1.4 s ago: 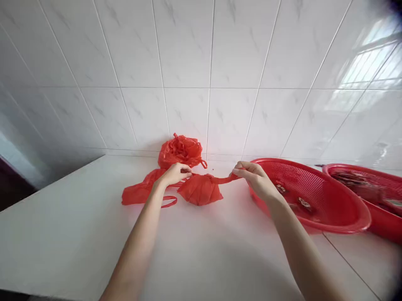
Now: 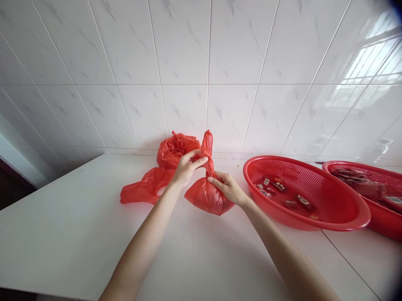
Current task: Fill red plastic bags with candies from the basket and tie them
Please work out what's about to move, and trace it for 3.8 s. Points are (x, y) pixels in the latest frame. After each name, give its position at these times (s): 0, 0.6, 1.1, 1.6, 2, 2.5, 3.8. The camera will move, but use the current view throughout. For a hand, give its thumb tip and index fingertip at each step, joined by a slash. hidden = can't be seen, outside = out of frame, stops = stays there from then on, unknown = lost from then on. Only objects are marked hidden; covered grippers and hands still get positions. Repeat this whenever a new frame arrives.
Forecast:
red plastic bag: (209, 192) (188, 171) (146, 159) (121, 152) (120, 155) stops
red plastic bag: (146, 188) (146, 188) (146, 188) (146, 188) (146, 188) (203, 215) (225, 208)
left hand: (207, 158)/(207, 155) (184, 153)/(175, 164) unknown
right hand: (211, 178)/(214, 185) (214, 179)/(210, 174) (230, 196)/(224, 193) (237, 206)/(233, 207) (237, 205)/(233, 206) (230, 219)/(223, 210) (240, 208)/(238, 200)

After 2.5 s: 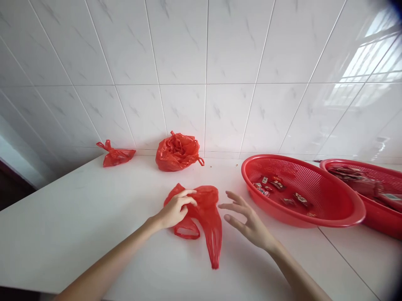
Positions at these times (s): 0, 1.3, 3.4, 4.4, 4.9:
red plastic bag: (200, 213) (222, 206) (241, 212) (241, 217) (241, 218)
left hand: (185, 208)/(196, 207) (193, 196)/(206, 185) (210, 201)/(220, 195) (213, 201)/(219, 196) (215, 201)/(219, 196)
right hand: (227, 217)/(220, 208) (237, 206)/(236, 198) (262, 196)/(256, 189) unknown

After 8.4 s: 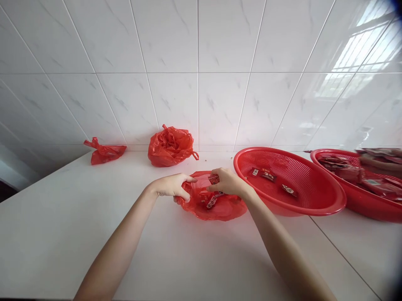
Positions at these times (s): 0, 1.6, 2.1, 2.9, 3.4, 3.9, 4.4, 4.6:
red plastic bag: (212, 203) (215, 195) (214, 195) (215, 195) (213, 201) (215, 203) (209, 202) (209, 201)
handful of wrapped candies: (211, 193) (204, 202) (204, 202) (204, 202) (204, 202) hidden hidden hidden
handful of wrapped candies: hidden hidden hidden (256, 160) (212, 186) (214, 187) (215, 200) (215, 200)
left hand: (188, 201)/(197, 180) (192, 186)/(200, 179) (195, 186)/(201, 180) (196, 188)/(202, 180) (186, 193)/(201, 179) (191, 189)/(206, 174) (180, 198)/(198, 183) (179, 197)/(198, 183)
right hand: (209, 189)/(212, 183) (241, 153)/(239, 150) unknown

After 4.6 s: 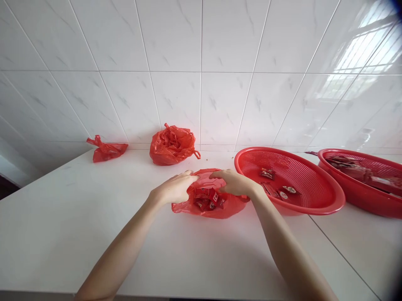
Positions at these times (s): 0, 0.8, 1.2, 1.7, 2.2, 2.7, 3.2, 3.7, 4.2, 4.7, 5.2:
red plastic bag: (210, 199) (215, 200) (215, 200) (212, 199) (209, 191) (210, 184) (205, 181) (200, 182) (205, 188) (210, 191) (204, 194)
left hand: (181, 195)/(199, 182) (201, 183)/(215, 186) unknown
right hand: (223, 190)/(211, 180) (227, 203)/(219, 204) (230, 202)/(224, 202) (227, 205)/(217, 203) (229, 212)/(216, 185) (256, 174)/(241, 171) (246, 154)/(243, 160) (244, 146)/(230, 151) (252, 142)/(241, 147) (240, 150)/(240, 148) (204, 173)/(202, 153)

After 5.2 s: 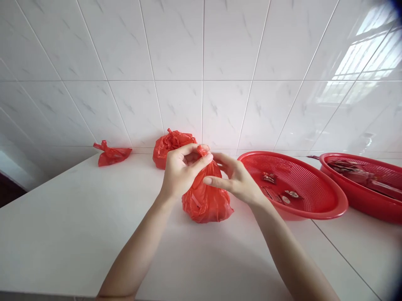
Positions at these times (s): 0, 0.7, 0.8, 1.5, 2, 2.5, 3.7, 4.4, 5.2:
red plastic bag: (207, 196) (204, 178) (205, 182) (203, 205) (210, 195) (211, 192) (207, 189) (202, 184) (206, 193)
left hand: (212, 157)/(209, 154) (173, 142)/(170, 139) (177, 142)/(174, 140) (206, 155)/(207, 161) (204, 167)/(206, 164) (210, 177)/(210, 165) (210, 159)/(210, 163) (193, 159)/(189, 164) (212, 181)/(211, 173)
right hand: (207, 177)/(205, 158) (233, 147)/(229, 155) (231, 149)/(226, 156) (200, 181)/(215, 187) (213, 158)/(208, 169) (214, 160)/(211, 165) (217, 161)/(213, 162) (220, 184)/(222, 189) (218, 164)/(218, 170)

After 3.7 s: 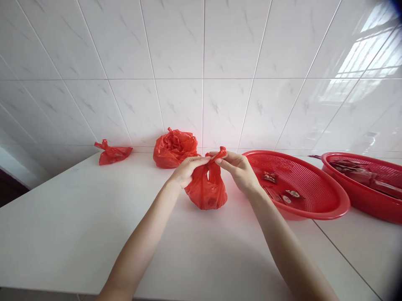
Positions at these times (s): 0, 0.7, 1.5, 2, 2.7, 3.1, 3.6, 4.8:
red plastic bag: (207, 188) (202, 184) (206, 193) (175, 192) (127, 155) stops
left hand: (210, 158)/(211, 162) (193, 158)/(189, 163) (212, 180)/(212, 173) (178, 174)/(176, 178) (128, 149)/(124, 145) (164, 156)/(165, 153) (187, 147)/(184, 144) (188, 122)/(185, 129)
right hand: (217, 160)/(213, 161) (220, 183)/(222, 189) (218, 163)/(218, 169) (219, 171)/(213, 167) (282, 169)/(276, 166) (297, 197)/(295, 193) (256, 230)/(254, 231) (277, 195)/(262, 197)

